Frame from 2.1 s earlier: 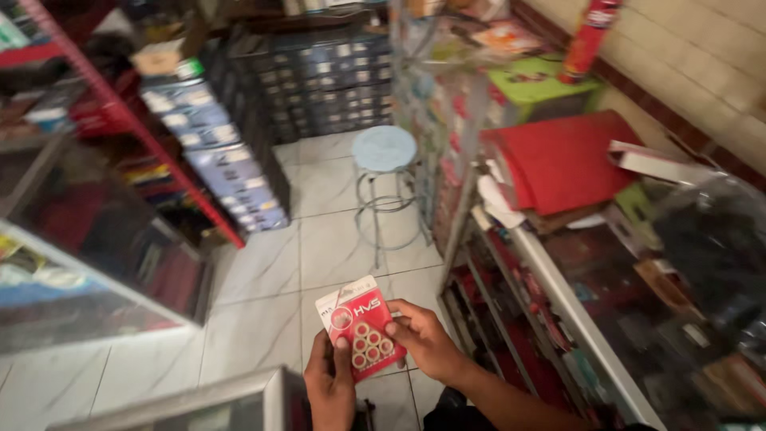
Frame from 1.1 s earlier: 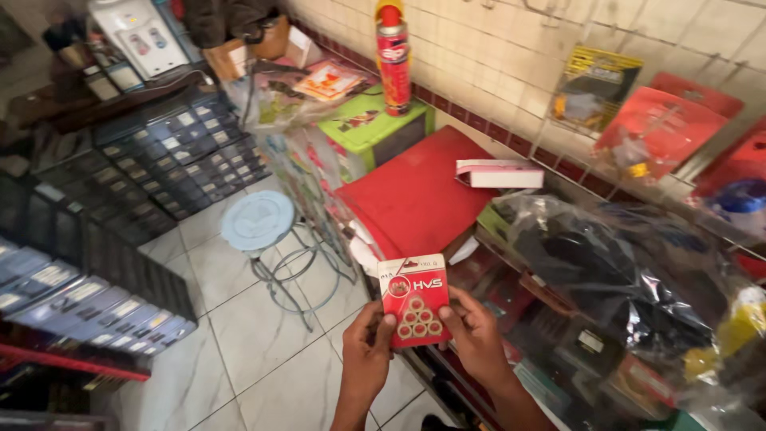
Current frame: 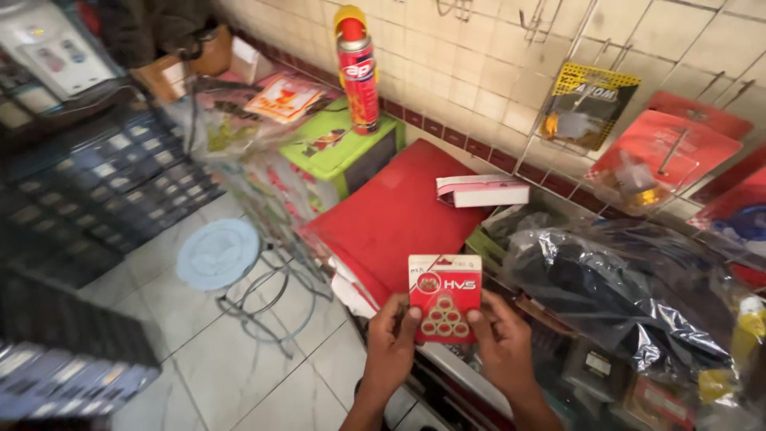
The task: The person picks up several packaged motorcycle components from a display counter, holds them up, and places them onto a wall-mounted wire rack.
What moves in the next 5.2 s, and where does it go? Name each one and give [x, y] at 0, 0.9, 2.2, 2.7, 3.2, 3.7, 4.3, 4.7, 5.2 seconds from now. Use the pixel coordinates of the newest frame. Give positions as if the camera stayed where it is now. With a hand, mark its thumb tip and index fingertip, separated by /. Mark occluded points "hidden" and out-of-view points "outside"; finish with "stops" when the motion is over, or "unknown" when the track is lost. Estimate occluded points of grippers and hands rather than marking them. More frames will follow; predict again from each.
red HVS roller pack: [444, 299] [586, 93] [655, 56] [689, 54] [690, 53] [694, 51] [690, 50] [689, 40] [588, 40]
left hand: [417, 308]/[424, 307] [535, 103]/[536, 112] [611, 60]/[609, 61] [677, 45]/[700, 10] [681, 33]/[693, 19] [678, 27]/[698, 17] [672, 28]/[688, 10] [666, 35]/outside [485, 188]/[483, 162]
right hand: [472, 311]/[469, 289] [606, 139]/[619, 119] [666, 88]/[673, 74] [672, 94]/[669, 90] [626, 128]/[690, 93] [617, 134]/[632, 76] [607, 126]/[627, 78] [606, 124]/[623, 78] [493, 219]/[502, 181]

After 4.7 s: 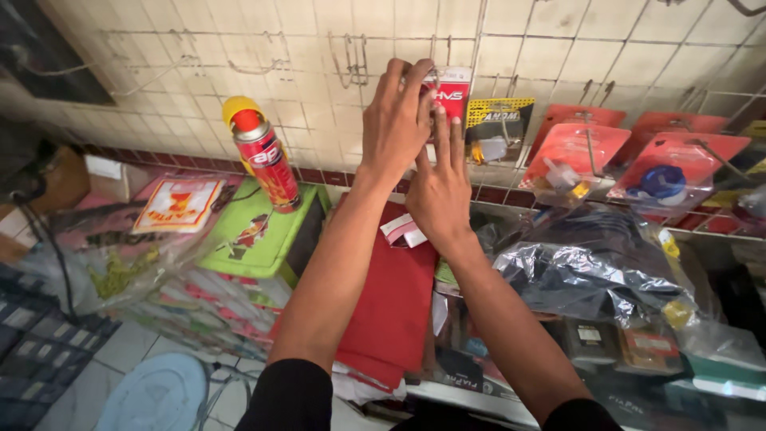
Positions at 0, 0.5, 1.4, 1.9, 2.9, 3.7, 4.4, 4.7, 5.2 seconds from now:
red HVS roller pack: [448, 101] [266, 127] stops
left hand: [431, 94]/[428, 64] [345, 277]/[331, 254] outside outside unknown
right hand: [423, 172]/[417, 132] [366, 301]/[358, 265] outside outside unknown

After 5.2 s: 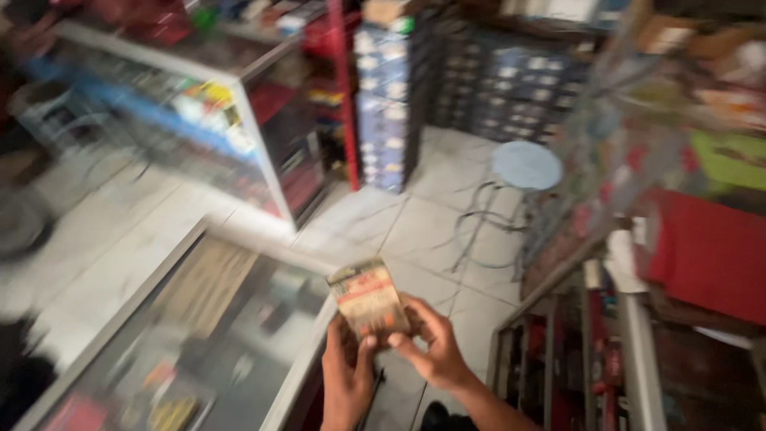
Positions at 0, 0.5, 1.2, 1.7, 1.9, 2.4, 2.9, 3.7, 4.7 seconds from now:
beige CLD roller pack: [370, 304] [518, 267] [623, 243] [647, 192] [668, 187] [729, 186] outside outside outside
left hand: [369, 338]/[357, 312] [495, 305]/[481, 276] [593, 281]/[584, 252] [615, 226]/[618, 205] [638, 219]/[641, 202] [691, 215]/[706, 193] outside outside outside
right hand: [393, 338]/[391, 303] [543, 299]/[541, 266] [626, 275]/[633, 255] [635, 224]/[653, 209] [648, 223]/[672, 211] [695, 231]/[729, 224] outside outside outside

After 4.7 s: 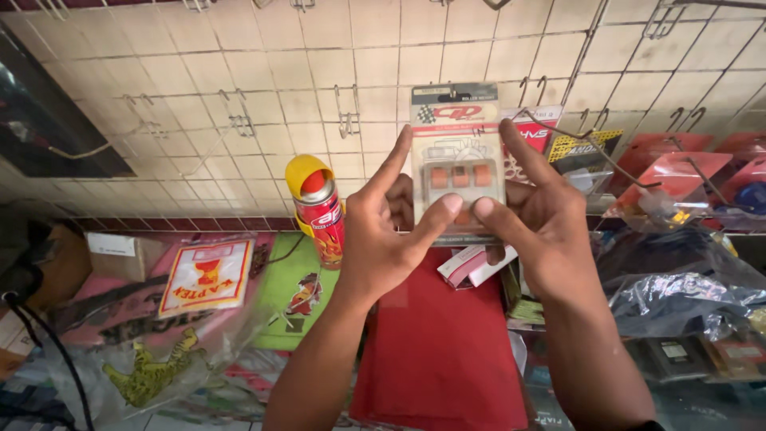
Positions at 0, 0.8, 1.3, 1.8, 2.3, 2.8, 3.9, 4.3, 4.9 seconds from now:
beige CLD roller pack: [457, 162] [455, 163] [466, 186] [453, 157] [440, 148] [418, 157] [418, 157] hidden hidden
left hand: [452, 203]/[408, 126] [458, 173]/[412, 118] [466, 221]/[429, 152] [447, 194]/[421, 139] [432, 190]/[408, 141] [407, 231]/[379, 182] outside outside unknown
right hand: [480, 202]/[506, 125] [502, 165]/[498, 131] [482, 220]/[509, 163] [459, 196]/[491, 147] [442, 195]/[475, 149] [419, 240]/[437, 195] outside outside unknown

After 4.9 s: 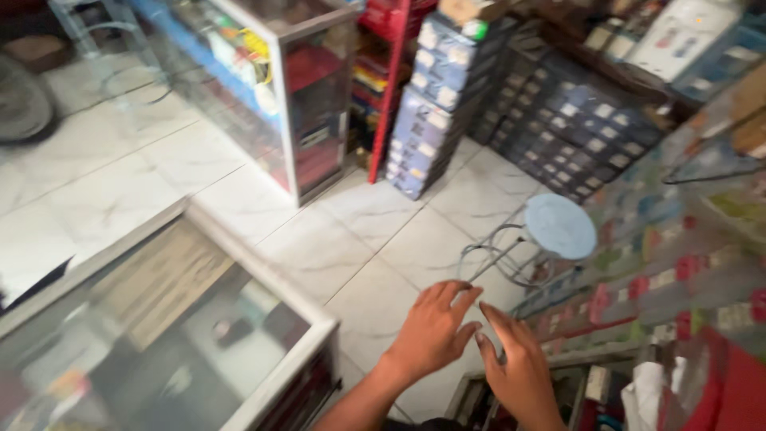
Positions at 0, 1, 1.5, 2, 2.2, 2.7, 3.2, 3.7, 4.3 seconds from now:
left hand: [475, 327]/[479, 289] outside outside outside outside outside outside outside outside
right hand: [483, 336]/[485, 305] outside outside outside outside outside outside outside outside

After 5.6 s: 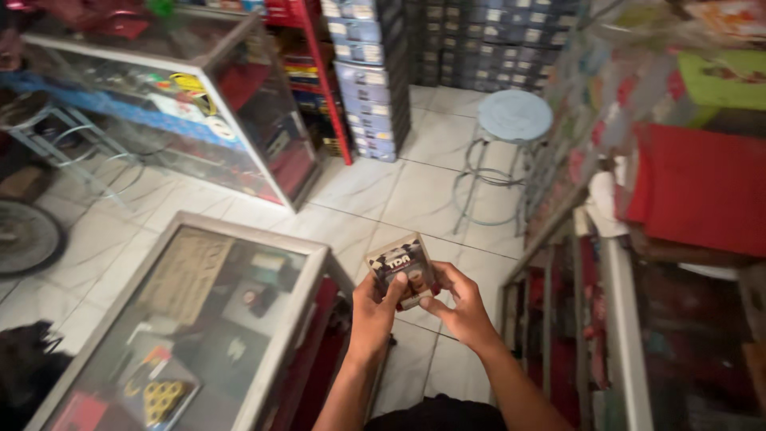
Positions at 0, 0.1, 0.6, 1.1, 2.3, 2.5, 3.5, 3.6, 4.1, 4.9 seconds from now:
black checkered TDR roller pack: [402, 272] [422, 265] [488, 235] [519, 177] [521, 84] [538, 69] [709, 17] [736, 12] outside outside
left hand: [402, 276]/[405, 269] [421, 267]/[425, 262] [484, 231]/[486, 232] [518, 169]/[521, 171] [521, 79]/[523, 84] [539, 63]/[541, 66] [683, 28]/[695, 32] [708, 19]/[723, 24] outside outside
right hand: [419, 302]/[422, 267] [437, 298]/[441, 261] [493, 267]/[505, 238] [518, 210]/[535, 188] [515, 107]/[527, 97] [528, 97]/[541, 87] [680, 50]/[705, 40] [702, 50]/[731, 40] outside outside

